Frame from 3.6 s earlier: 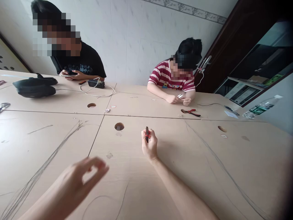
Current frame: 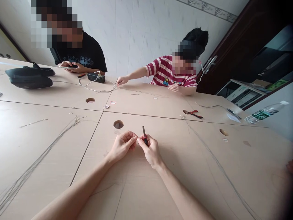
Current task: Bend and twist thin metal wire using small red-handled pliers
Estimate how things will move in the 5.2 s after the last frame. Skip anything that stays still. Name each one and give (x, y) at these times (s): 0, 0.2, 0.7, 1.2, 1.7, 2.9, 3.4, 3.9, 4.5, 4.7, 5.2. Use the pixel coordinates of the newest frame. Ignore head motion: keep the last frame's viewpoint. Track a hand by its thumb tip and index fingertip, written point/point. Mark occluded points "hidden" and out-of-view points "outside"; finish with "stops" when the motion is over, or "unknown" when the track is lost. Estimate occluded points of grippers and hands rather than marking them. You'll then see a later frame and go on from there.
small red-handled pliers: (145, 137) (146, 138) (147, 138) (151, 124) (159, 125) (169, 140) (182, 132) (176, 130) (164, 138) (165, 140) (163, 134)
thin metal wire strand: (125, 180) (126, 181) (125, 183) (126, 152) (121, 175) (145, 136) (146, 153) (143, 158) (121, 124) (125, 129) (143, 134)
left hand: (138, 136)/(137, 141) (138, 137)/(136, 141) (138, 138)/(138, 140) (132, 110)/(143, 130) (139, 134)/(132, 170) (145, 118)/(154, 134) (164, 149)/(165, 185) unknown
right hand: (139, 138)/(140, 142) (139, 139)/(140, 143) (139, 141)/(141, 144) (142, 124)/(144, 128) (147, 125)/(148, 130) (153, 137)/(154, 145) (165, 128)/(166, 134) (160, 129)/(161, 135) (148, 136)/(153, 145) (148, 138)/(153, 147) (149, 133)/(152, 141)

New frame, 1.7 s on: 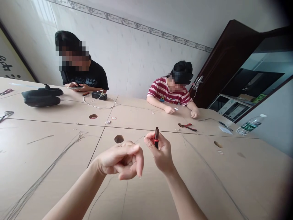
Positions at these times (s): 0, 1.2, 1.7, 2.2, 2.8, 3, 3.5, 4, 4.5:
small red-handled pliers: (157, 139) (164, 150) (174, 144) (169, 142) (160, 149) (161, 150) (160, 146) stops
thin metal wire strand: (127, 182) (146, 148) (146, 162) (145, 164) (128, 138) (131, 142) (144, 146) stops
left hand: (141, 145)/(137, 175) (145, 133)/(153, 146) (160, 157)/(163, 190) (153, 183)/outside (104, 113)/(120, 106) (130, 123)/(145, 124) (143, 136)/(140, 152) (140, 143)/(140, 149) (141, 144)/(140, 150)
right hand: (146, 138)/(148, 143) (152, 148)/(153, 155) (161, 141)/(162, 146) (157, 142)/(158, 147) (148, 148)/(152, 156) (148, 149)/(152, 157) (149, 145)/(151, 152) stops

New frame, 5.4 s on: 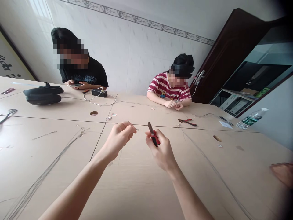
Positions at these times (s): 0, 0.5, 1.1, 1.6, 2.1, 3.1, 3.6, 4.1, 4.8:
small red-handled pliers: (153, 134) (147, 138) (148, 137) (148, 138) (149, 137) stops
thin metal wire strand: (135, 130) (134, 129) (138, 129) (138, 129) (140, 130) (142, 132) stops
left hand: (134, 130)/(131, 134) (134, 130)/(132, 133) (139, 133)/(137, 137) (139, 131)/(137, 135) (142, 133)/(140, 137) (142, 135)/(144, 139) (144, 136)/(134, 142) stops
right hand: (147, 138)/(146, 137) (148, 143)/(146, 141) (149, 141)/(147, 139) (149, 142)/(146, 141) (150, 141)/(147, 140) (151, 140)/(149, 143) stops

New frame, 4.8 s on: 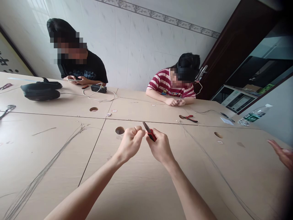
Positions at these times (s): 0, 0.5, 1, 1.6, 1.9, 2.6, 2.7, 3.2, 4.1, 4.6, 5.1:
small red-handled pliers: (150, 133) (150, 132) (150, 133) (160, 128) (159, 130) (162, 130) (161, 131) (162, 131) (161, 133) (160, 134) (159, 134)
thin metal wire strand: (143, 130) (143, 130) (143, 128) (144, 129) (145, 131) (146, 131) (146, 131) (147, 132) stops
left hand: (142, 133)/(133, 137) (142, 133)/(133, 137) (143, 129)/(141, 134) (145, 128)/(142, 133) (148, 130)/(144, 135) (148, 133)/(146, 133) (148, 132)/(146, 133) (149, 132)/(147, 134) (149, 132)/(147, 136) (144, 132)/(144, 137) (144, 131)/(143, 138)
right hand: (148, 136)/(151, 141) (148, 136)/(149, 139) (149, 136)/(148, 140) (151, 130)/(150, 132) (151, 131)/(152, 137) (151, 132)/(153, 138) (151, 132)/(154, 138) (152, 133)/(155, 140) (152, 132)/(154, 138) stops

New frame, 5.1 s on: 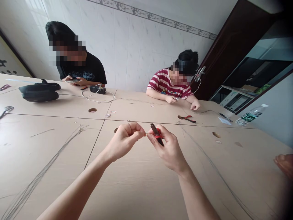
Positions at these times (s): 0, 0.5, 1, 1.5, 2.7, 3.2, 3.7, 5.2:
small red-handled pliers: (157, 135) (158, 133) (156, 135) (162, 131) (165, 129) (171, 126) (163, 131) (154, 137)
thin metal wire strand: (146, 134) (145, 133) (144, 132) (144, 132) (121, 117) (116, 157) (116, 188) (126, 130)
left hand: (142, 132)/(141, 139) (143, 132)/(142, 138) (142, 131)/(141, 137) (141, 131)/(141, 136) (67, 95)/(62, 105) unknown
right hand: (149, 134)/(151, 139) (150, 133)/(151, 136) (149, 134)/(151, 139) (152, 131)/(152, 133) (157, 128)/(158, 133) (163, 125)/(165, 131) (154, 132)/(156, 138) (146, 137)/(148, 143)

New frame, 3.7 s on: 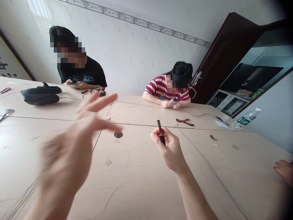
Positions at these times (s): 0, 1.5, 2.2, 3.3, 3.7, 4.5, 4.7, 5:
small red-handled pliers: (162, 133) (153, 138) (160, 139) (164, 135) (159, 137) (161, 138) (159, 139) (159, 140)
thin metal wire strand: (116, 188) (127, 132) (145, 138) (141, 150) (132, 129) (147, 137) stops
left hand: (119, 120)/(123, 112) (93, 105)/(112, 97) (145, 128)/(149, 141) (150, 152)/outside (96, 106)/(122, 108) (143, 128)/(147, 144) (144, 128)/(145, 145) (143, 133)/(142, 147)
right hand: (153, 134)/(155, 140) (145, 139)/(147, 145) (151, 138)/(153, 145) (155, 134)/(157, 141) (150, 137)/(152, 143) stops

